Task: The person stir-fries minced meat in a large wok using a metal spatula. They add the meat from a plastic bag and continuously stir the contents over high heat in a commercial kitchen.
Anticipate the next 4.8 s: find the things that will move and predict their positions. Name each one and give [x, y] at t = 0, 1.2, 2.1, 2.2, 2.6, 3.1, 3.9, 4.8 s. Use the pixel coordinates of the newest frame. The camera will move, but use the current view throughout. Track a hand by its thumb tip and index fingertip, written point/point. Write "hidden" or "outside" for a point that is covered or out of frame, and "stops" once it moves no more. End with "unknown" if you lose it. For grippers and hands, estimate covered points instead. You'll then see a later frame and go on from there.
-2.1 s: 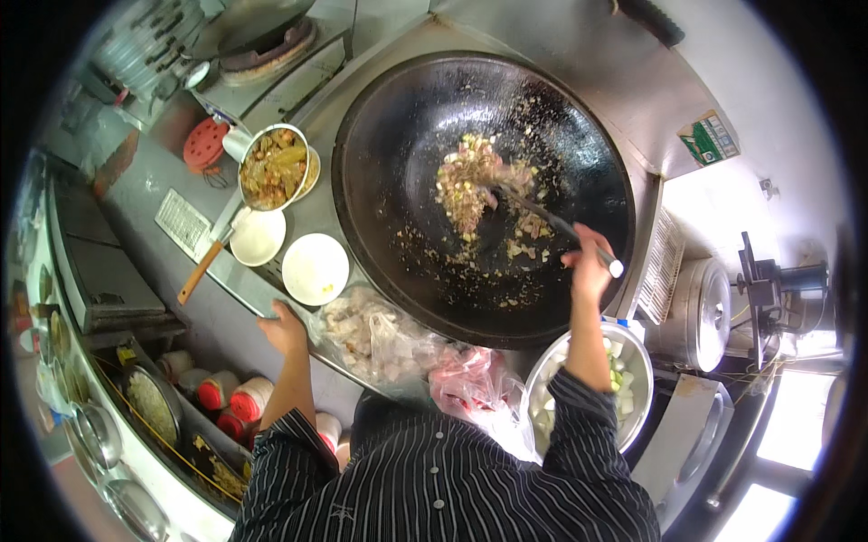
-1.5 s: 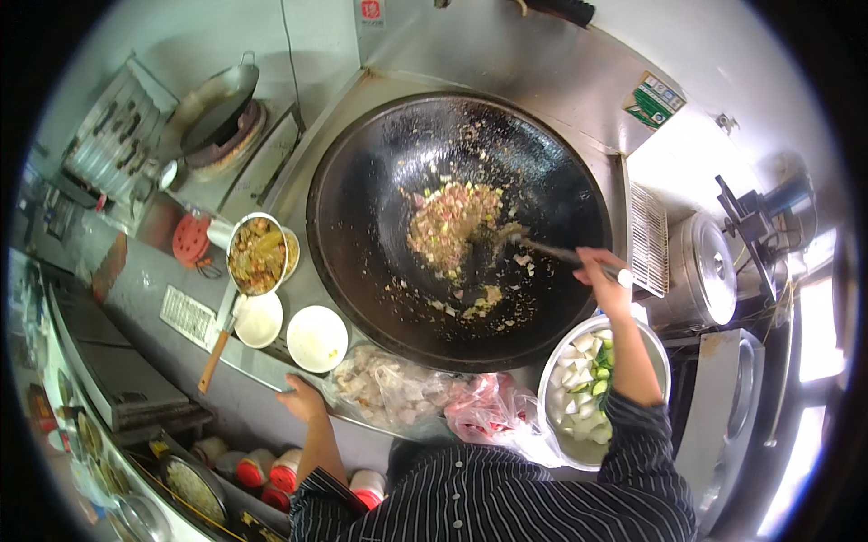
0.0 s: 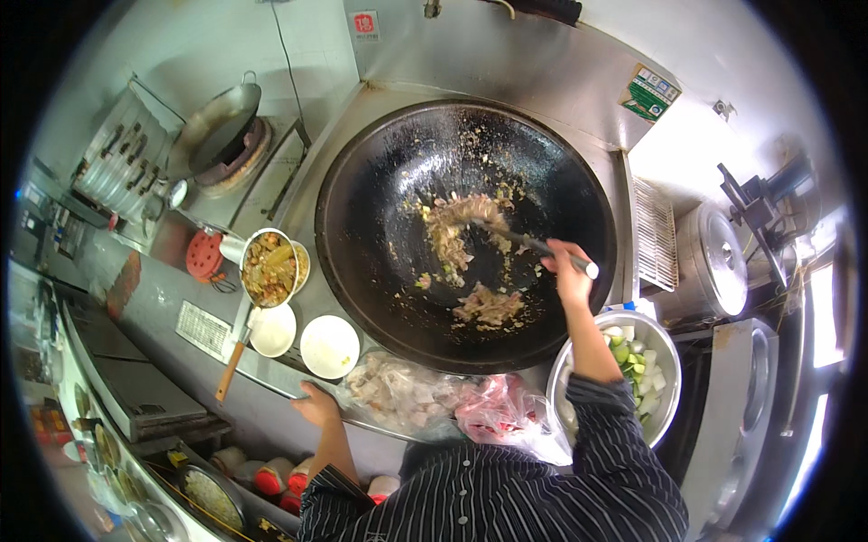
long-handled metal spatula: [526, 241] [549, 325] [527, 221] [500, 206] [553, 279] [522, 297] [534, 277] [383, 273]
left hand: [301, 381]/[297, 397] [305, 383]/[297, 400] [301, 381]/[294, 398] [301, 380]/[295, 398] [303, 381]/[296, 399] [304, 381]/[296, 399] [301, 411]/[304, 413] [312, 291]/[326, 268]
right hand: [558, 246]/[552, 244] [617, 321]/[607, 321] [565, 223]/[560, 221] [534, 214]/[530, 213] [582, 274]/[577, 271] [573, 298]/[565, 296] [565, 270]/[563, 271] [474, 437]/[480, 419]

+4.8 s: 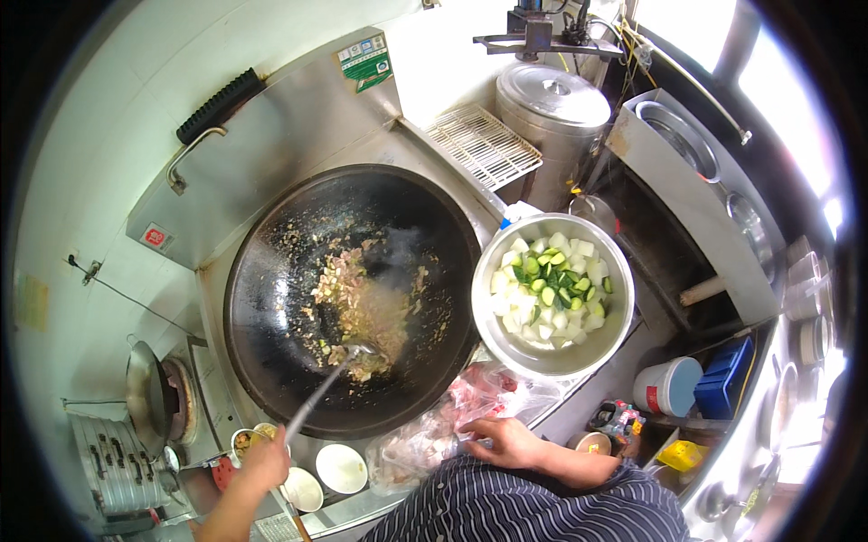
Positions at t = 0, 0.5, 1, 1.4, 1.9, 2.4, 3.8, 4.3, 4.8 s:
long-handled metal spatula: [317, 396] [337, 381] [296, 309] [326, 359] [321, 308] [308, 328] [366, 345] [382, 355] [340, 350]
left hand: [288, 450]/[283, 427] [295, 421]/[296, 400] [271, 305]/[275, 308] [275, 361]/[284, 365] [302, 327]/[307, 326] [298, 331]/[302, 332] [347, 471]/[351, 464] [391, 499]/[391, 497] [374, 502]/[391, 510]
right hand: [467, 446]/[460, 430] [436, 461]/[431, 446] [452, 443]/[448, 428] [453, 459]/[448, 444] [452, 445]/[449, 433] [453, 447]/[448, 438] [394, 331]/[391, 330] [419, 314]/[416, 314] [380, 347]/[376, 344]

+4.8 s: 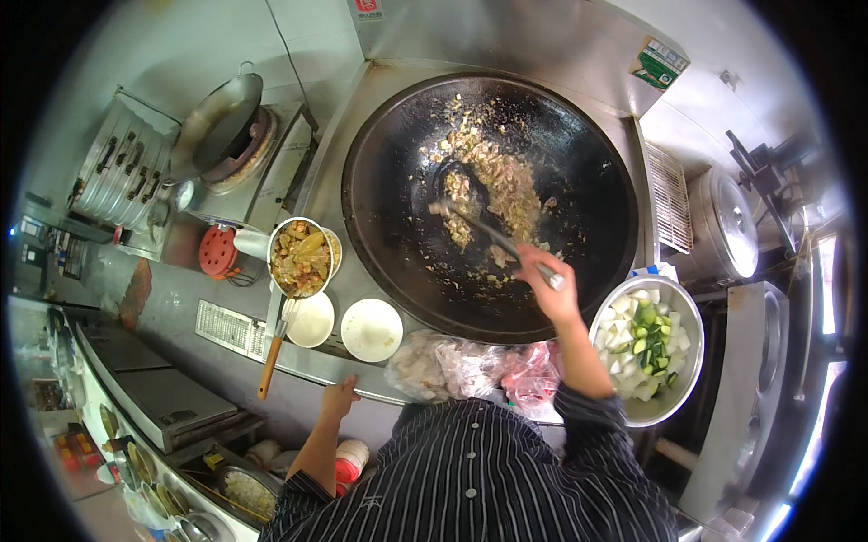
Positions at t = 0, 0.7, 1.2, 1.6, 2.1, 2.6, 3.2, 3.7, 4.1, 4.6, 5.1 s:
long-handled metal spatula: [494, 237] [515, 268] [506, 215] [547, 291] [514, 267] [499, 221] [507, 222] [543, 270] [514, 257] [509, 227] [526, 187]
right hand: [530, 267]/[529, 261] [548, 292]/[543, 286] [538, 239]/[534, 233] [585, 314]/[582, 309] [556, 289]/[552, 285] [527, 248]/[525, 244] [524, 249]/[521, 249] [573, 298]/[568, 289] [547, 281]/[543, 276] [529, 259]/[528, 251] [540, 212]/[538, 207]

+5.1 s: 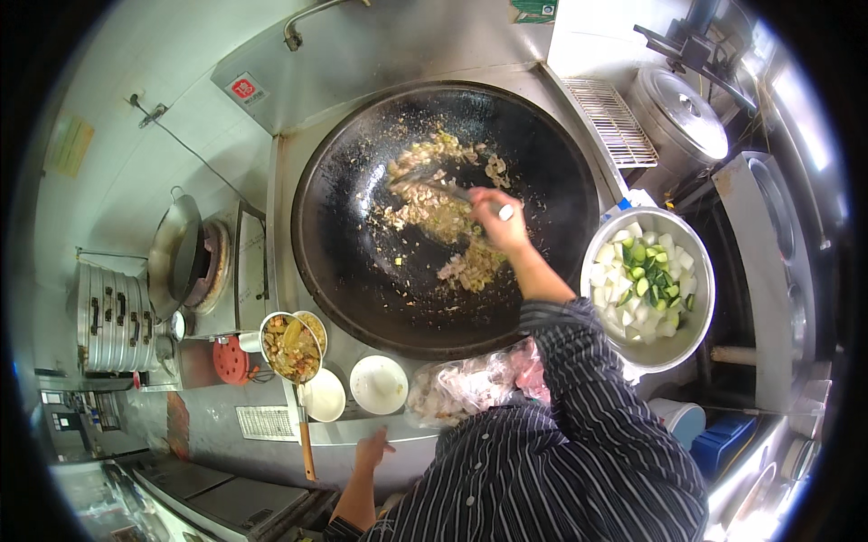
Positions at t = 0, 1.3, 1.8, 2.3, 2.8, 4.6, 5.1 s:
long-handled metal spatula: [454, 192] [443, 245] [455, 189] [559, 297] [453, 251] [451, 219] [474, 201]
left hand: [383, 429]/[390, 444] [385, 427]/[393, 449] [384, 428]/[391, 447] [388, 428]/[395, 447] [387, 428]/[394, 447] [496, 328]/[485, 304] [583, 413]/[568, 405]
right hand: [479, 209]/[475, 205] [484, 251]/[477, 247] [485, 197]/[479, 196] [602, 312]/[596, 312] [491, 257]/[486, 256] [445, 194]/[447, 199] [468, 169]/[472, 169]

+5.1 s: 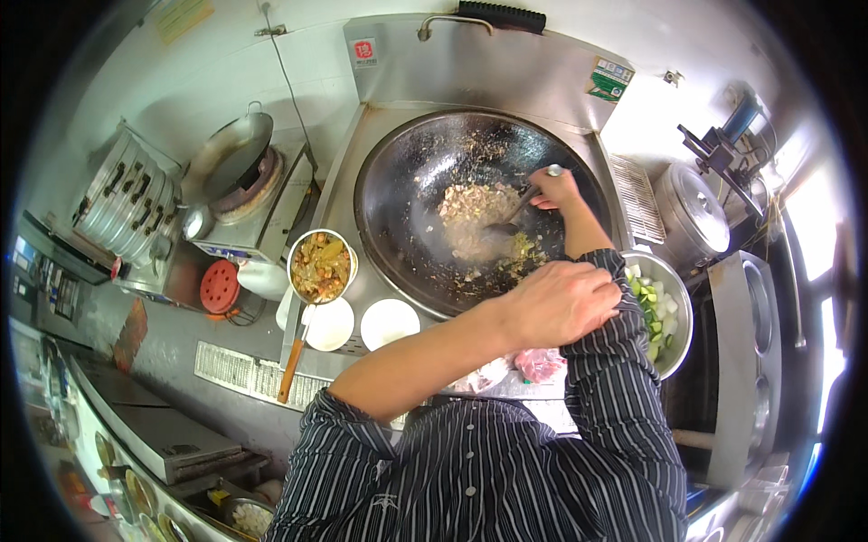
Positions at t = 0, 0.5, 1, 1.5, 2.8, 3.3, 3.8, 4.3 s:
long-handled metal spatula: [525, 202] [524, 219] [519, 193] [543, 235] [548, 253] [532, 256] [503, 209] [483, 271]
left hand: [609, 315]/[601, 302] [617, 438]/[611, 423] [359, 400]/[355, 416] [360, 379]/[365, 402] [356, 379]/[363, 401] [355, 382]/[361, 400] [372, 383]/[375, 401] [469, 272]/[466, 277]
right hand: [530, 176]/[531, 179] [555, 207]/[549, 208] [539, 203]/[536, 202] [557, 236]/[554, 231] [564, 266]/[561, 260] [556, 274]/[553, 269] [515, 227]/[513, 222] [548, 392]/[559, 352]

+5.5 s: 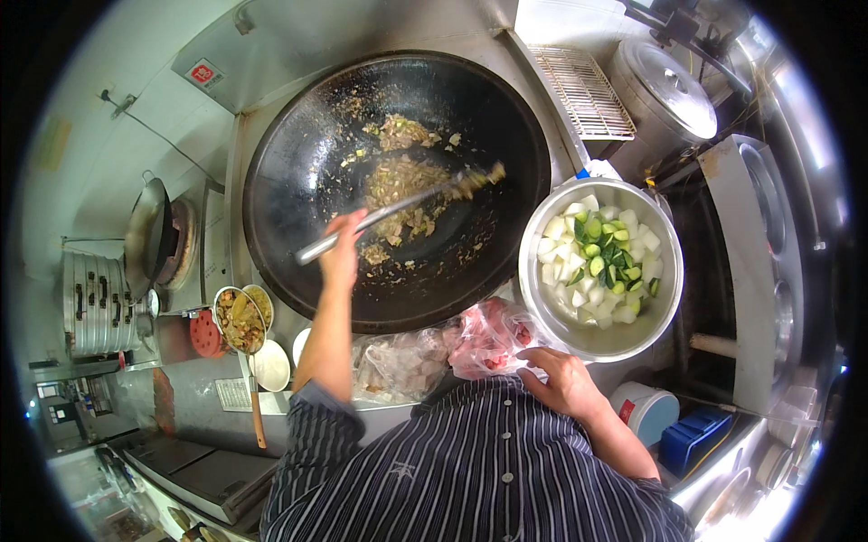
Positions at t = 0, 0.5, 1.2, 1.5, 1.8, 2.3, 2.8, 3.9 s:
long-handled metal spatula: [396, 209] [333, 217] [356, 199] [389, 214] [356, 205] [333, 206] [363, 237] [377, 205]
left hand: [349, 216]/[353, 216] [332, 220]/[332, 213] [352, 205]/[355, 205] [365, 212]/[369, 213] [345, 203]/[348, 204] [336, 194]/[335, 195] [348, 226]/[350, 226] [355, 201]/[361, 200]
right hand: [526, 376]/[526, 360] [520, 374]/[520, 357] [516, 379]/[515, 363] [513, 373]/[511, 359] [511, 373]/[511, 361] [504, 371]/[504, 357] [497, 391]/[499, 373] [455, 402]/[460, 384]

